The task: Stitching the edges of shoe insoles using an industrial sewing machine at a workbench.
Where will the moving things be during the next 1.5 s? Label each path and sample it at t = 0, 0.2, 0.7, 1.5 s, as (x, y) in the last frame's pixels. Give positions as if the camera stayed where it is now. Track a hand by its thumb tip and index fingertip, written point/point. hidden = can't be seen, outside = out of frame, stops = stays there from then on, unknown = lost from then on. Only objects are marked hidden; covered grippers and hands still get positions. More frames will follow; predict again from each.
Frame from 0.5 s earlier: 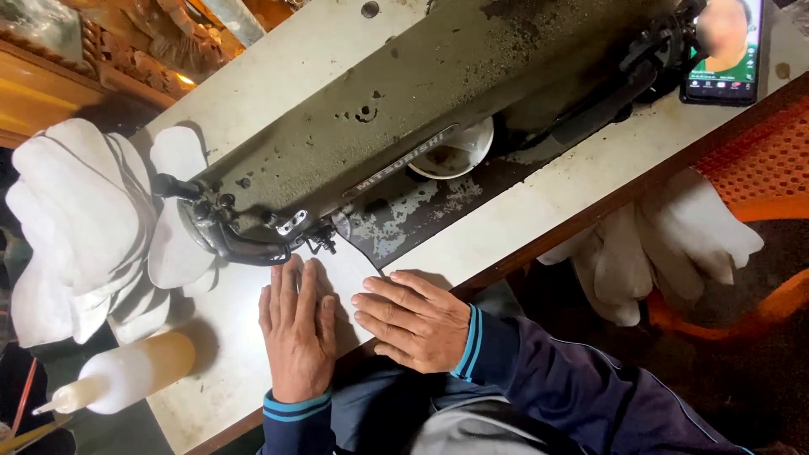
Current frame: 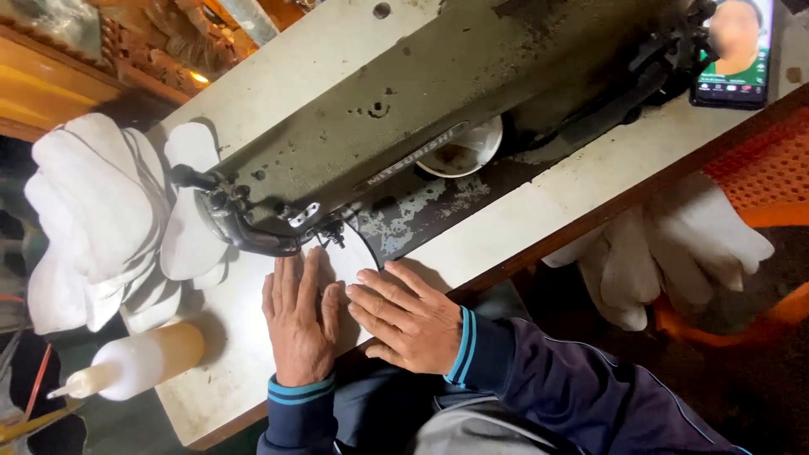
white shoe insole: (341, 272) (340, 260) (332, 251) (290, 199)
left hand: (335, 290)/(313, 254) (334, 290)/(312, 255) (334, 285)/(312, 254) (315, 268)/(304, 235)
right hand: (358, 351)/(351, 305) (353, 352)/(345, 300) (350, 348)/(331, 295) (348, 325)/(343, 279)

